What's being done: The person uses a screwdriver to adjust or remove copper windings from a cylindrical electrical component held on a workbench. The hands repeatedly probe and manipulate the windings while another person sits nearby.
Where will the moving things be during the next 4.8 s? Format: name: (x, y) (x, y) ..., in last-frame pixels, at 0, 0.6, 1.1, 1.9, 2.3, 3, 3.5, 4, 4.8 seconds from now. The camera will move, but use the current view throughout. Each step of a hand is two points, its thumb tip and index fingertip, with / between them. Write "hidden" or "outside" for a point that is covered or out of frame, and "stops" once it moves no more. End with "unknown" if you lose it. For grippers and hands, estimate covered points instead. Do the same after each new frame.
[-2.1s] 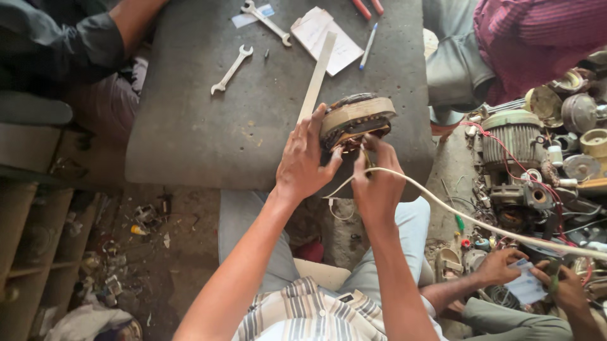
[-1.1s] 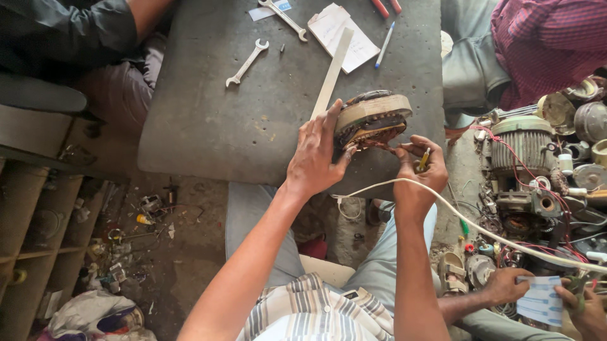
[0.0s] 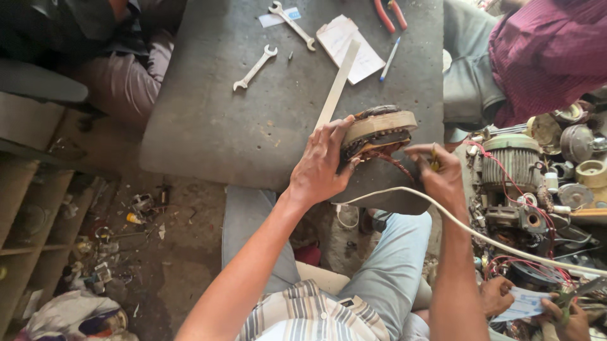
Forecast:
round motor stator with copper windings: (377, 132) (396, 145) (399, 149) (392, 153) (385, 153) (385, 145) (394, 143) stops
small yellow screwdriver: (434, 159) (449, 188) (459, 197) (433, 232) (435, 208) (444, 199) (452, 208) (447, 218) (447, 209)
left hand: (355, 163)/(346, 115) (394, 189)/(408, 168) (416, 196)/(444, 182) (405, 199)/(428, 186) (406, 197)/(413, 192) (408, 194)/(421, 188) (414, 193)/(431, 188) (411, 194)/(423, 190) (414, 197)/(431, 190)
right hand: (413, 156)/(408, 150) (429, 181)/(429, 173) (434, 191)/(426, 189) (419, 208)/(415, 204) (431, 199)/(432, 193) (428, 186)/(420, 186) (424, 197)/(427, 182) (420, 211)/(431, 188) (431, 194)/(425, 196)

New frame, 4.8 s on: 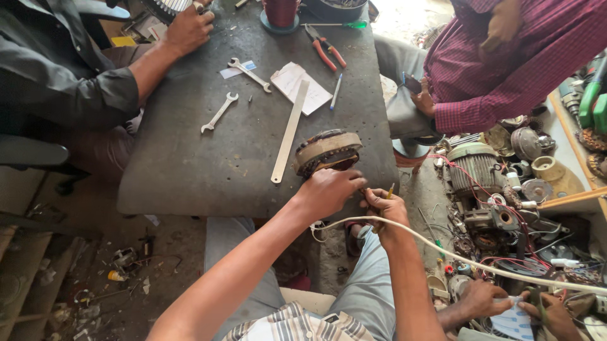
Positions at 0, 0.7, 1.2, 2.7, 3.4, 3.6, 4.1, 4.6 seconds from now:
small yellow screwdriver: (386, 201) (386, 206) (388, 205) (390, 194) (365, 227) (379, 220) (373, 208) (368, 197)
right hand: (371, 190)/(367, 194) (373, 191)/(368, 191) (373, 192)/(369, 193) (371, 191)/(368, 186) (370, 199)/(364, 195) (360, 208)/(359, 204) (362, 202)/(366, 184) (366, 197)/(366, 181)

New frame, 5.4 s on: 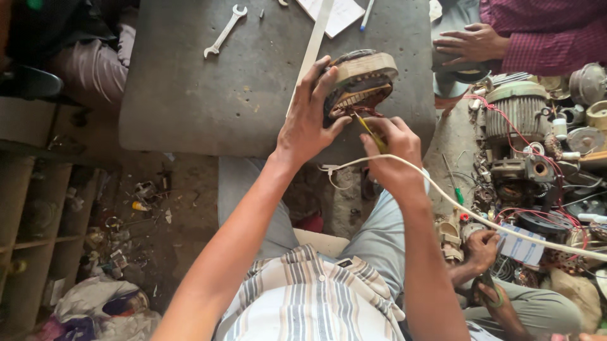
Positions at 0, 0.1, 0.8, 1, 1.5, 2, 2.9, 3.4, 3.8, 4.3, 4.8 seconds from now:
round motor stator with copper windings: (360, 81) (358, 81) (351, 74) (354, 73) (354, 70) (354, 69) (351, 69) (351, 77) (349, 75) (351, 78) (351, 80)
small yellow screwdriver: (373, 134) (367, 126) (352, 127) (382, 134) (397, 118) (376, 144) (372, 130) (395, 122) (400, 129) (396, 133) (410, 141)
left hand: (348, 121)/(333, 66) (343, 121)/(330, 66) (336, 113)/(325, 63) (339, 113)/(327, 63) (338, 110)/(326, 62) (339, 105)/(326, 58) (335, 103)/(323, 58) (336, 111)/(325, 67) (333, 111)/(321, 66) (335, 114)/(323, 67) (335, 117)/(322, 71)
right hand: (366, 137)/(368, 119) (361, 127)/(362, 112) (348, 117)/(357, 111) (376, 114)/(383, 115) (400, 106)/(407, 107) (375, 126)/(376, 110) (371, 111)/(377, 102) (370, 119)/(375, 110) (373, 135)/(374, 111) (380, 114)/(378, 113) (391, 123)/(392, 126)

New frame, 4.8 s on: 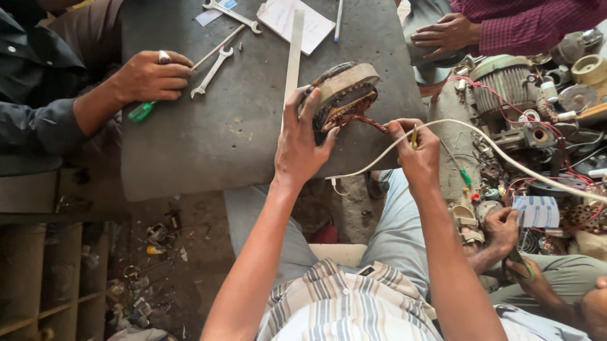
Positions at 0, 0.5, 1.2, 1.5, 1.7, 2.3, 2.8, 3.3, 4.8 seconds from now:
round motor stator with copper windings: (345, 92) (345, 97) (350, 98) (352, 96) (353, 93) (350, 90) (343, 89) (346, 86) (344, 75)
small yellow screwdriver: (414, 139) (425, 170) (403, 153) (399, 149) (399, 141) (406, 144) (399, 146) (389, 149) (346, 131)
left hand: (335, 131)/(314, 88) (335, 135)/(315, 93) (340, 137)/(318, 94) (341, 135)/(320, 91) (342, 134)/(321, 90) (340, 131)/(318, 88) (334, 130)/(313, 85) (337, 129)/(316, 82) (333, 117)/(312, 72)
right hand: (392, 125)/(392, 127) (409, 152)/(415, 146) (386, 140)/(394, 127) (389, 138)/(393, 125) (391, 133)/(394, 127) (402, 149)/(392, 125) (382, 138)/(390, 120) (375, 152)/(381, 129) (340, 129)/(340, 116)

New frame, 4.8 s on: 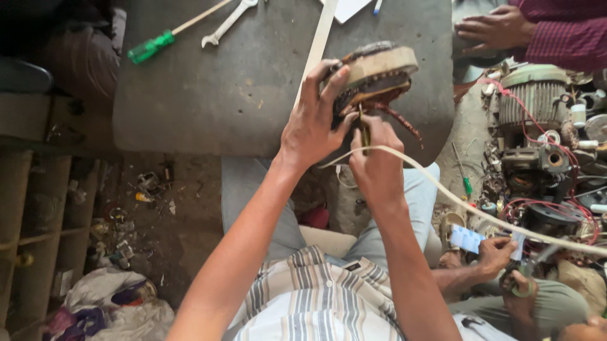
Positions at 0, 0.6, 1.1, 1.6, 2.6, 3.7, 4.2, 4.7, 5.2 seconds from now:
round motor stator with copper windings: (376, 74) (376, 64) (371, 68) (373, 74) (368, 79) (372, 75) (366, 65) (362, 66) (367, 68)
small yellow screwdriver: (364, 134) (366, 122) (361, 123) (367, 126) (366, 115) (436, 97) (460, 115) (415, 112) (433, 104)
left hand: (353, 116)/(342, 65) (354, 109)/(343, 54) (349, 113)/(337, 59) (350, 118)/(338, 64) (347, 123)/(335, 68) (350, 121)/(338, 62) (345, 114)/(329, 54) (340, 117)/(327, 57) (347, 118)/(332, 57)
right hand: (358, 130)/(361, 117) (362, 125)/(365, 110) (358, 127)/(363, 110) (361, 131)/(373, 109) (354, 114)/(361, 107) (412, 101)/(413, 101) (430, 88)/(446, 81) (406, 108)/(402, 97) (414, 104)/(418, 103)

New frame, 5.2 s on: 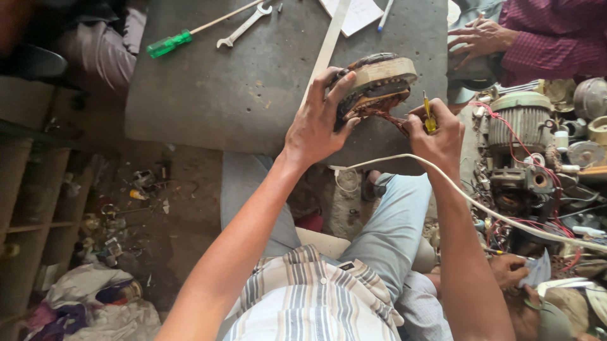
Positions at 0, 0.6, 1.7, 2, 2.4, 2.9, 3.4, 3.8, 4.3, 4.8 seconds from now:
round motor stator with copper windings: (377, 82) (386, 81) (380, 79) (377, 79) (375, 78) (371, 79) (373, 77) (376, 82) (377, 73) (372, 65)
small yellow screwdriver: (429, 116) (453, 123) (423, 118) (426, 118) (417, 131) (421, 126) (460, 139) (381, 137) (375, 123) (365, 115)
left hand: (357, 123)/(350, 71) (363, 122)/(356, 70) (357, 122)/(351, 67) (356, 121)/(347, 67) (354, 121)/(346, 67) (351, 121)/(344, 68) (353, 120)/(345, 65) (355, 124)/(348, 69) (355, 117)/(349, 61) (350, 111)/(344, 57)
right hand: (413, 114)/(416, 114) (433, 117)/(430, 99) (408, 130)/(397, 117) (425, 144)/(402, 112) (392, 138)/(395, 114) (397, 123)/(395, 120) (451, 132)/(442, 123) (375, 135)/(380, 121) (367, 124)/(372, 116) (364, 116)/(368, 108)

